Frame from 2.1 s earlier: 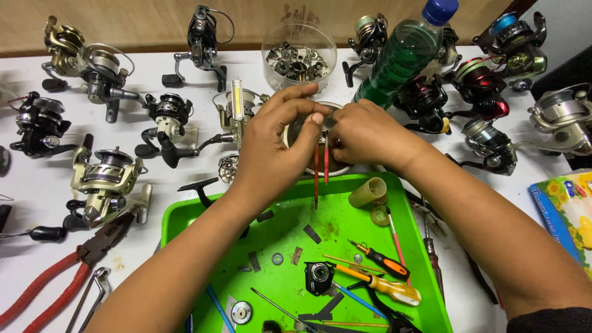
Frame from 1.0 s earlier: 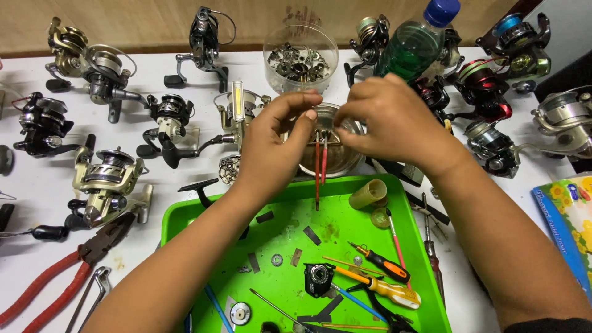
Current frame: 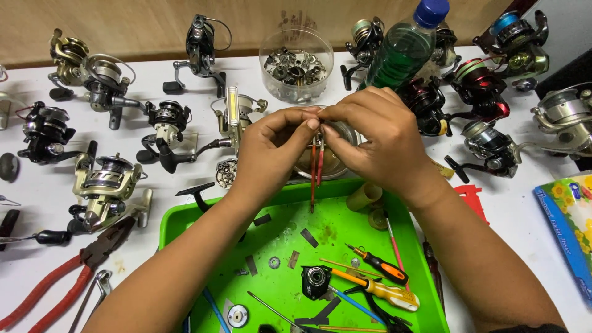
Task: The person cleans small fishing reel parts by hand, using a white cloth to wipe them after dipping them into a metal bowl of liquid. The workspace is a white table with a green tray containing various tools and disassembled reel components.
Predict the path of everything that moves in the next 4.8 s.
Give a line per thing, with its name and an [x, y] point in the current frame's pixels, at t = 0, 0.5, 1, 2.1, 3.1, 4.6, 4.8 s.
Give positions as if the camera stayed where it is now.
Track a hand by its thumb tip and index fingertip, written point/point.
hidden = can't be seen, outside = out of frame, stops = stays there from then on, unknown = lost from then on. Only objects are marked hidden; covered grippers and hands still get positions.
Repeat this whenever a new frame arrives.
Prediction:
small metal reel bearing: [321, 118] [323, 120] [328, 132] [322, 141] stops
left hand: [315, 123]/[318, 121] [312, 121]/[322, 122] [328, 138]/[323, 128] [319, 141]/[321, 144] [315, 145]/[319, 147] [320, 150]/[326, 148] [319, 153]/[325, 151]
right hand: [322, 122]/[323, 117] [328, 122]/[329, 119] [329, 131]/[326, 122] [362, 147]/[335, 150] [363, 161]/[338, 166] [355, 142]/[328, 156] [350, 143]/[327, 163]

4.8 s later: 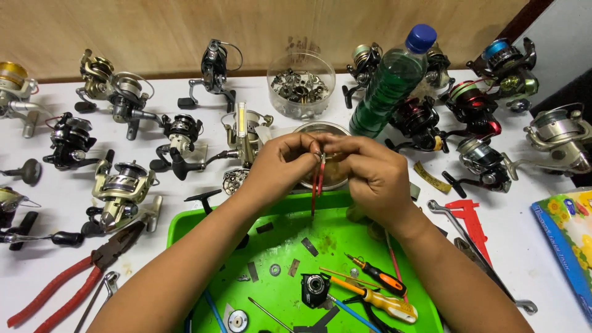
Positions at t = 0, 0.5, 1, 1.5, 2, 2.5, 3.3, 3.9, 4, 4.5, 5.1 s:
small metal reel bearing: [321, 154] [321, 154] [321, 154] [296, 125] [262, 91] [255, 90] hidden hidden hidden hidden hidden
stained white cloth: hidden hidden hidden [277, 168] [277, 168] [269, 162] [298, 175] [336, 186] [334, 180] [336, 192] [339, 194]
left hand: [319, 164]/[325, 162] [321, 163]/[325, 160] [319, 161]/[324, 157] [296, 129]/[299, 128] [258, 96]/[255, 94] [253, 95]/[249, 92] [304, 135]/[301, 128] [333, 162]/[333, 131] [332, 161]/[328, 132] [332, 156]/[334, 146] [337, 161]/[339, 146]
right hand: [347, 154]/[326, 172] [352, 157]/[330, 175] [357, 150]/[325, 153] [362, 154]/[333, 159] [272, 145]/[285, 140] [270, 130]/[266, 127] [320, 122]/[310, 115] [344, 144]/[337, 143] [349, 141]/[342, 141] [344, 153]/[337, 151] [355, 149]/[342, 148]

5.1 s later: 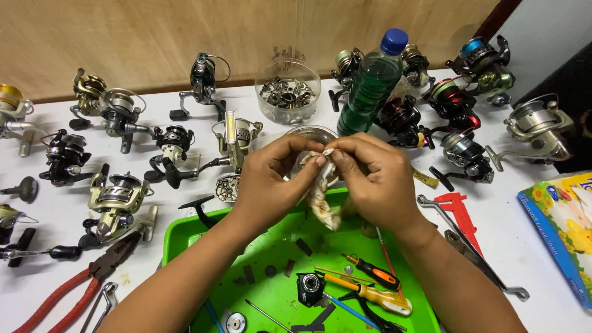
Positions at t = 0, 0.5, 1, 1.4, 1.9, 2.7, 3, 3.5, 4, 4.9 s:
small metal reel bearing: hidden hidden hidden hidden hidden [324, 150] [332, 150] [329, 147] [331, 151] [352, 139]
stained white cloth: [321, 190] [303, 188] [320, 193] [320, 193] [310, 190] [321, 197] [334, 193] [329, 192] [325, 190] [316, 178]
left hand: [321, 160]/[322, 146] [305, 153]/[307, 143] [326, 163]/[322, 143] [332, 173]/[336, 165] [323, 167]/[324, 159] [320, 152]/[326, 147] [327, 167]/[331, 146] [320, 163]/[327, 142] [322, 158]/[328, 145] [314, 153]/[319, 133]
right hand: [337, 147]/[325, 147] [338, 158]/[321, 147] [335, 153]/[326, 146] [334, 159]/[332, 134] [327, 177]/[321, 155] [330, 158]/[328, 148] [335, 151]/[336, 143] [325, 156]/[334, 144] [343, 150]/[336, 150] [356, 141]/[353, 132]

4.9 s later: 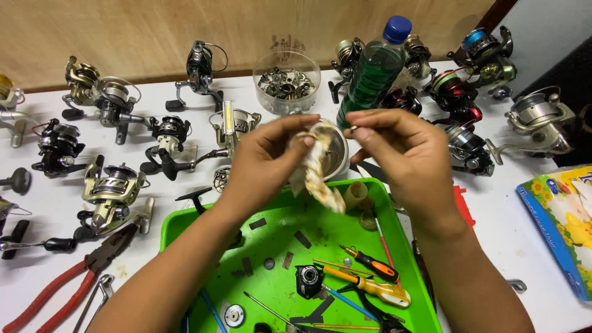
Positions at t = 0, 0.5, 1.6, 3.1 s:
small metal reel bearing: [353, 130] [370, 127] [373, 128] [330, 137]
stained white cloth: [316, 168] [270, 113] hidden hidden
left hand: [315, 144]/[319, 123] [257, 119]/[270, 109] [280, 148]/[287, 132] [323, 146]/[331, 135]
right hand: [357, 132]/[354, 122] [375, 128]/[376, 121] [375, 128]/[377, 117] [333, 137]/[336, 135]

